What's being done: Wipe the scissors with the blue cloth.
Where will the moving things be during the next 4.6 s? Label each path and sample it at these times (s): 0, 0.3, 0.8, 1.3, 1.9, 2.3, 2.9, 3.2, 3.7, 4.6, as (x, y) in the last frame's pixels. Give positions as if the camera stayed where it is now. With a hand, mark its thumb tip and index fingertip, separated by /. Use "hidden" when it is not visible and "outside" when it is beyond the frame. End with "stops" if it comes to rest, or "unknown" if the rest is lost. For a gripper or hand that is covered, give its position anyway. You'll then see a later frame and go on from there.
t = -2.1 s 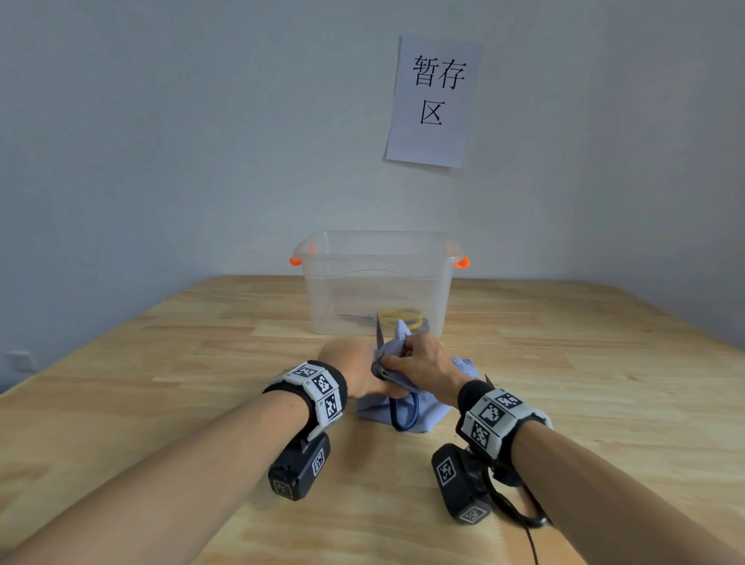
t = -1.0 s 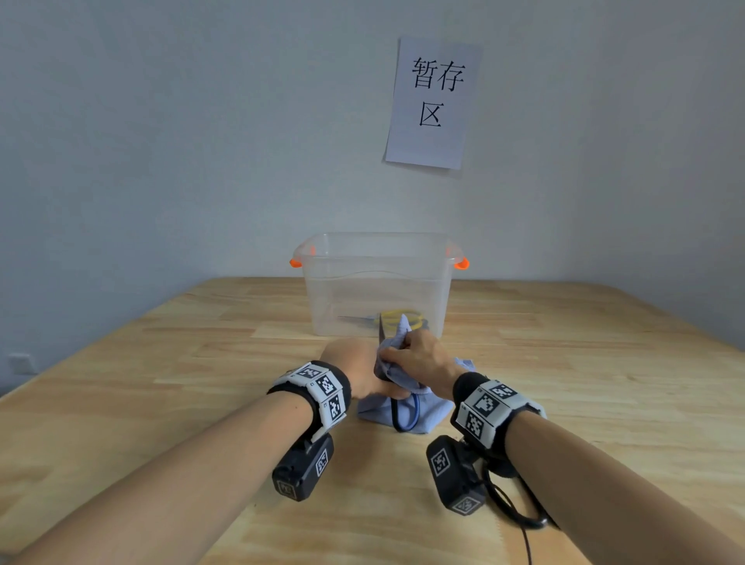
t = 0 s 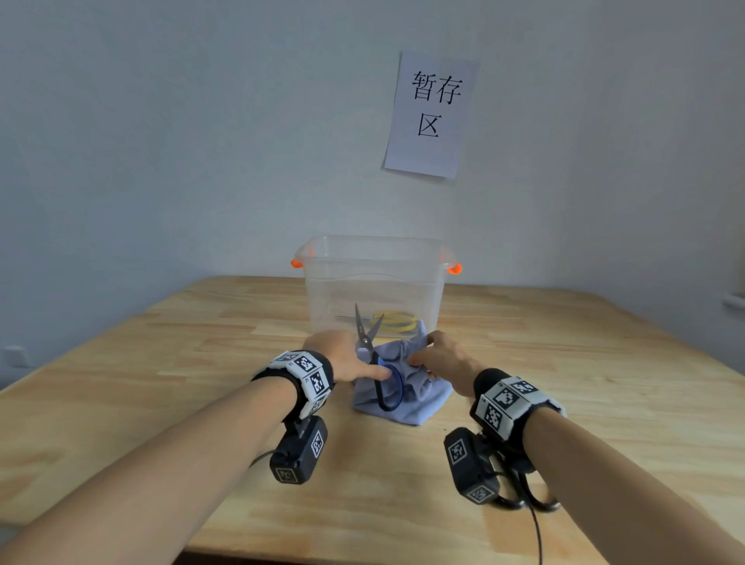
blue-handled scissors: (371, 353) (366, 338) (358, 292) (360, 301) (368, 313) (373, 311) (365, 314) (366, 319) (372, 328) (382, 338)
blue cloth: (407, 384) (396, 380) stops
left hand: (391, 373)/(345, 362) (389, 357)/(341, 350) (379, 285)/(354, 308) (372, 296)/(365, 307) (368, 319)/(371, 323) (380, 312)/(367, 326) (378, 318)/(337, 337) (381, 320)/(337, 340) (388, 333)/(339, 342) (403, 346)/(368, 346)
right hand: (413, 360)/(417, 354) (418, 336)/(426, 319) (403, 296)/(381, 319) (369, 337)/(361, 351) (392, 335)/(388, 341) (408, 329)/(404, 338) (436, 340)/(442, 359) (419, 344)/(426, 364) (422, 307)/(426, 321) (381, 323)/(400, 324)

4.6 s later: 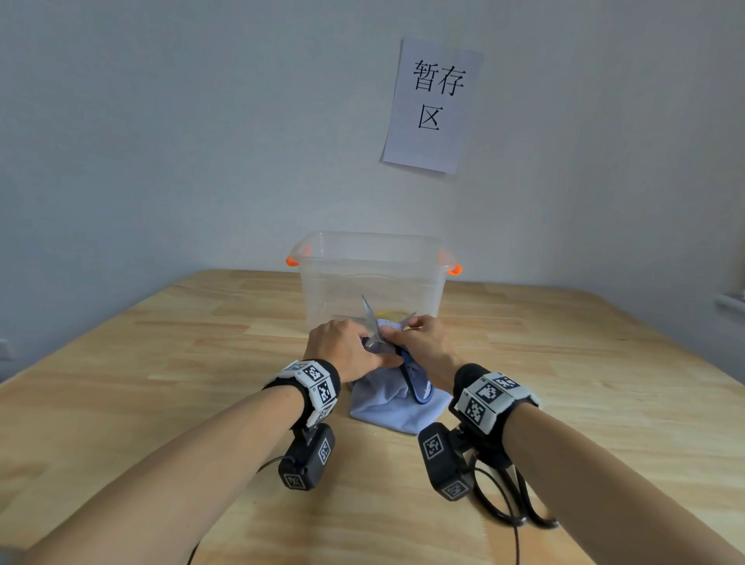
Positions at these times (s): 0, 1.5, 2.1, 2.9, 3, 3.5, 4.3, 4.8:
blue-handled scissors: (382, 345) (386, 349) (380, 350) (386, 353) (385, 353) (373, 358) (377, 348) (380, 348)
left hand: (403, 354)/(367, 353) (403, 359)/(359, 367) (396, 364)/(359, 365) (407, 368)/(360, 370) (407, 370)/(359, 371) (391, 372)/(343, 371) (395, 357)/(347, 363) (404, 360)/(362, 365)
right hand: (380, 329)/(400, 330) (396, 317)/(397, 341) (379, 335)/(380, 354) (396, 329)/(394, 350) (398, 331)/(399, 354) (407, 327)/(422, 352) (396, 344)/(385, 339) (387, 336)/(391, 343)

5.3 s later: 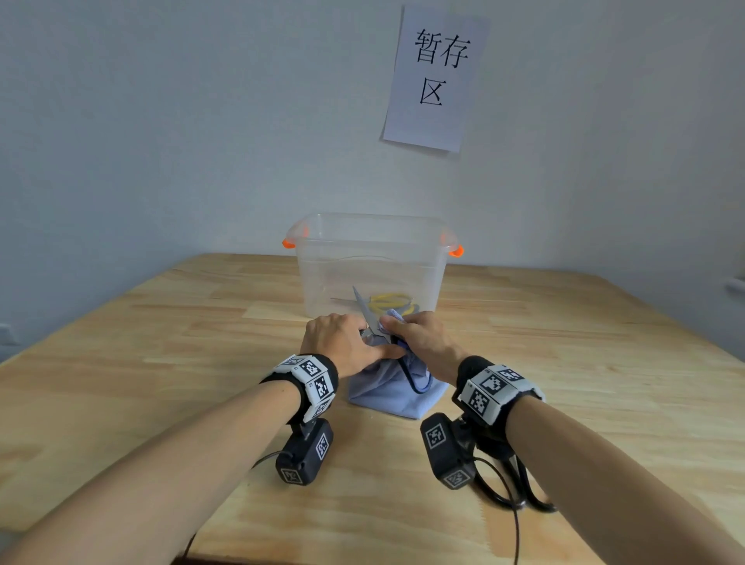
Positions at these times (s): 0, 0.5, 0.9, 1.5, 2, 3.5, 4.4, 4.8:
blue cloth: (396, 381) (397, 380) (395, 382) (393, 381) (392, 383) (404, 358) (404, 376) (402, 376)
left hand: (405, 347)/(363, 347) (401, 349)/(348, 351) (404, 345)/(360, 351) (401, 353)/(351, 357) (399, 352)/(354, 354) (400, 350)/(348, 352) (390, 356)/(335, 350) (393, 351)/(347, 355)
right hand: (379, 318)/(386, 343) (397, 324)/(392, 340) (387, 316)/(391, 340) (389, 331)/(392, 345) (377, 324)/(386, 345) (407, 309)/(406, 312) (393, 330)/(386, 335) (392, 334)/(382, 330)

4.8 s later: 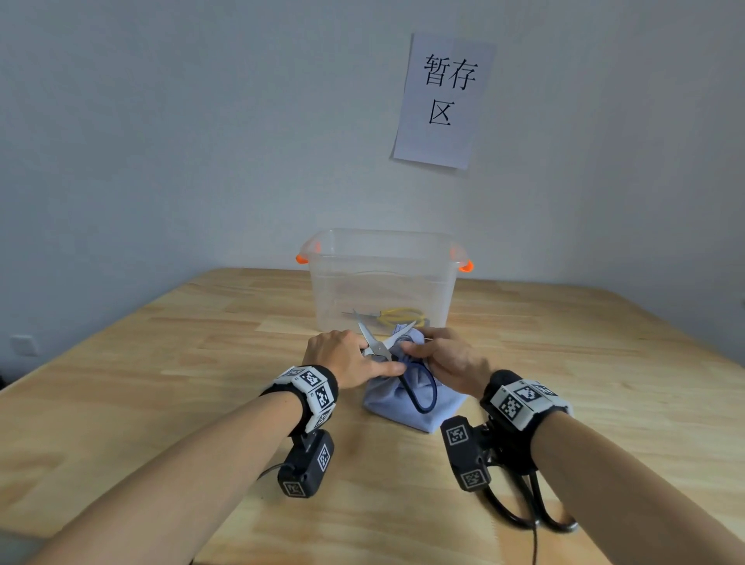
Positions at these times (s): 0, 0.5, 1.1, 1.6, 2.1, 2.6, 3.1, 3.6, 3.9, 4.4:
blue-handled scissors: (383, 353) (388, 354) (373, 360) (355, 331) (367, 326) (372, 310) (381, 257) (405, 233) (408, 236) (407, 224)
blue cloth: (412, 390) (411, 392) (426, 375) (422, 383) stops
left hand: (404, 366)/(358, 369) (409, 371)/(359, 368) (396, 376)/(342, 367) (376, 336)/(332, 350) (379, 331)/(369, 344) (377, 311)/(372, 326) (377, 253)/(379, 267) (387, 233)/(395, 250) (372, 219)/(381, 207) (380, 214)/(377, 220)
right hand: (402, 348)/(393, 345) (400, 335)/(399, 347) (429, 321)/(425, 332) (406, 327)/(404, 315) (391, 343)/(389, 342) (396, 329)/(395, 331) (403, 284)/(405, 284) (434, 257)/(428, 263) (424, 250)/(429, 254) (427, 234)/(427, 233)

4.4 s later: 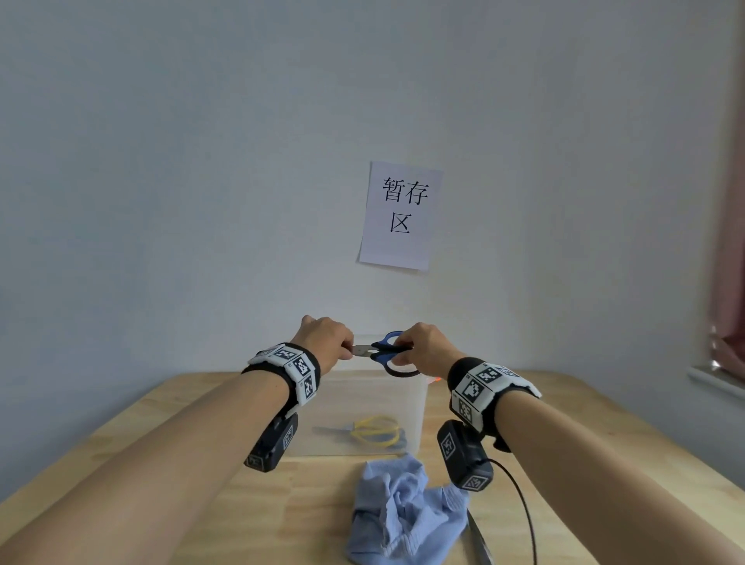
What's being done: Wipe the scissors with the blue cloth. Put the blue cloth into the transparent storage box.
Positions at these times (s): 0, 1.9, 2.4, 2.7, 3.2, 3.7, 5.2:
blue-handled scissors: (376, 352) hidden hidden (372, 428) stops

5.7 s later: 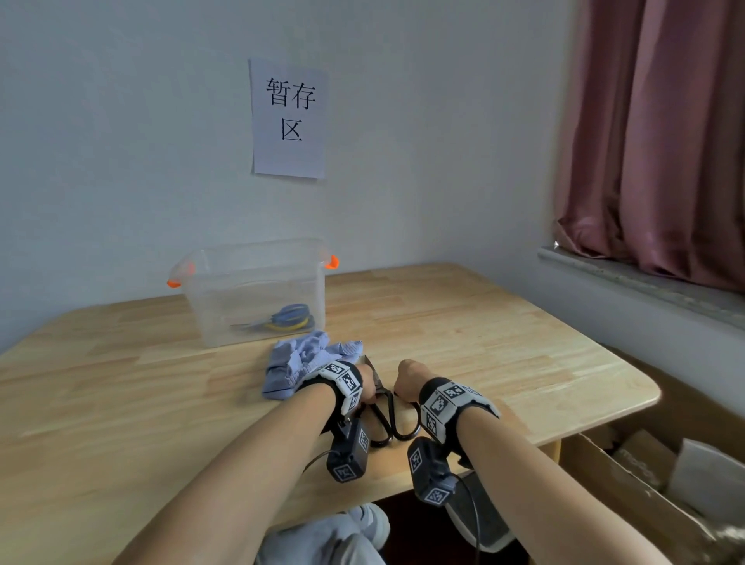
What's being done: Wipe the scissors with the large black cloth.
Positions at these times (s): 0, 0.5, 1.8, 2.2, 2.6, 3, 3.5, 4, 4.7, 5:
blue cloth: (300, 359) (300, 359) (300, 359) (314, 367) (315, 360) (311, 344) (295, 328) (293, 324) (302, 331) (304, 331)
large black scissors: (389, 383) (391, 370) (278, 324) (285, 326) (290, 318) (295, 308) (300, 280) (302, 278) (309, 285) (307, 288)

